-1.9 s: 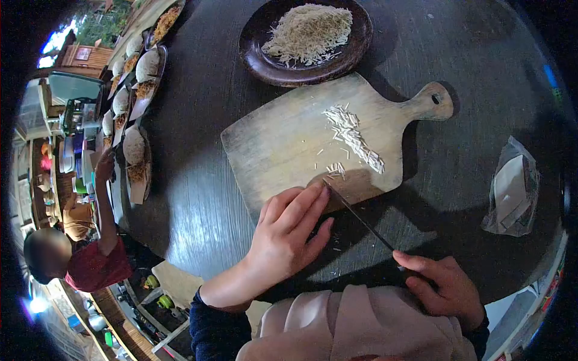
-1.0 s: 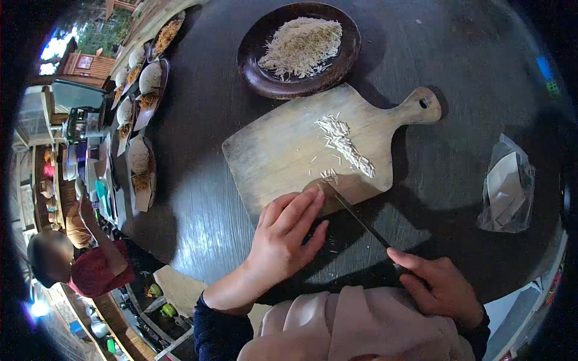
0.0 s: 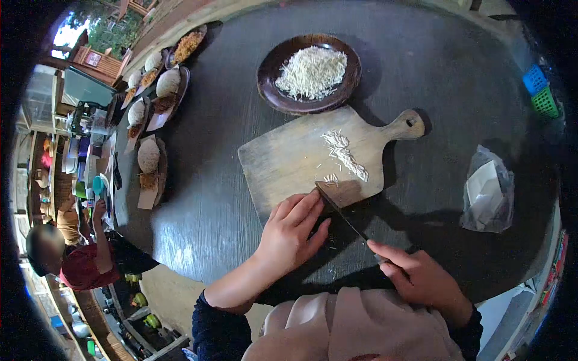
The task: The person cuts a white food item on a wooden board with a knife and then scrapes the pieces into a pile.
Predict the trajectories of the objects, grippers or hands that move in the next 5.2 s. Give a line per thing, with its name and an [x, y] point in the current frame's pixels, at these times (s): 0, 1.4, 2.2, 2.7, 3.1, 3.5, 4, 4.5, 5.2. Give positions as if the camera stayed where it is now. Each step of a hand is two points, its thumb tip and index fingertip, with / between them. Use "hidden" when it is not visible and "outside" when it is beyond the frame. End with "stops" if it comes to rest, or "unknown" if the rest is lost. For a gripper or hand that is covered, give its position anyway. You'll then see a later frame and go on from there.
kitchen knife with dark handle: [354, 230] [358, 251] [354, 245] [372, 226] [356, 238] [359, 233] [353, 248] [346, 247] [367, 247]
left hand: [321, 224]/[321, 202] [312, 219]/[316, 206] [303, 227]/[316, 208] [307, 229]/[318, 209] [305, 230]/[315, 213] [303, 229]/[317, 207] [307, 227]/[317, 211] [308, 229]/[314, 216] [306, 227]/[318, 208]
right hand: [384, 268]/[372, 243] [378, 280]/[369, 253] [377, 275]/[366, 252] [391, 261]/[383, 237] [380, 271]/[371, 246] [382, 271]/[374, 246] [374, 281]/[367, 256] [368, 281]/[358, 257] [385, 281]/[384, 255]

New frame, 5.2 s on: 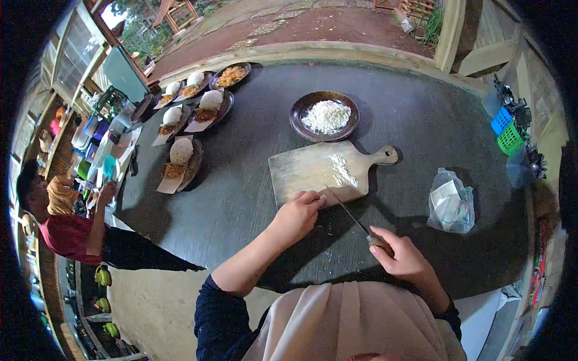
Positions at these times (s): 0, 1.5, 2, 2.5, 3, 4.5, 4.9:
right hand: [373, 250]/[370, 231] [367, 250]/[370, 251] stops

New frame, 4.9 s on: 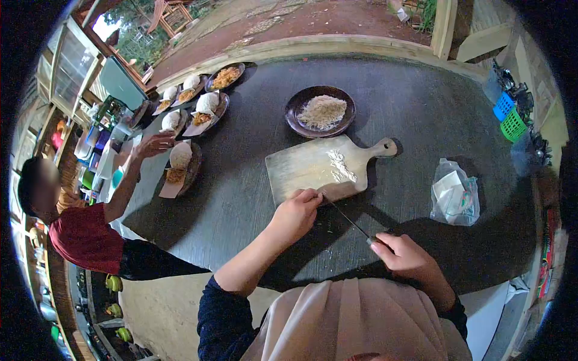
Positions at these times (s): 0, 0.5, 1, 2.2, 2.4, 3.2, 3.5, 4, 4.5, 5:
right hand: [373, 245]/[374, 246] [370, 243]/[371, 244] [379, 246]/[380, 245] [381, 247]/[389, 258] [379, 245]/[385, 254] [368, 252]/[361, 233] [368, 250]/[360, 233] [374, 252]/[366, 234] [369, 250]/[360, 231] [371, 247]/[363, 228]

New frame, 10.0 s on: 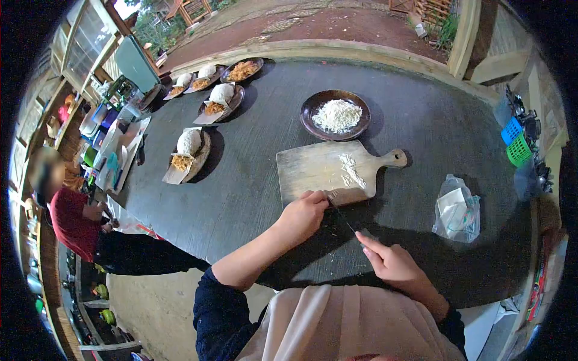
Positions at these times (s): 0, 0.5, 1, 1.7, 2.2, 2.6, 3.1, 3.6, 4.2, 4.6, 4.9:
right hand: [368, 252]/[360, 235] [375, 256]/[368, 240] [372, 262]/[370, 241] [366, 253]/[361, 233] [364, 258]/[360, 237] [363, 256]/[358, 235] [371, 262]/[367, 242] [367, 259]/[363, 239] [370, 261]/[366, 241] [368, 257]/[365, 239] [363, 256]/[359, 237]

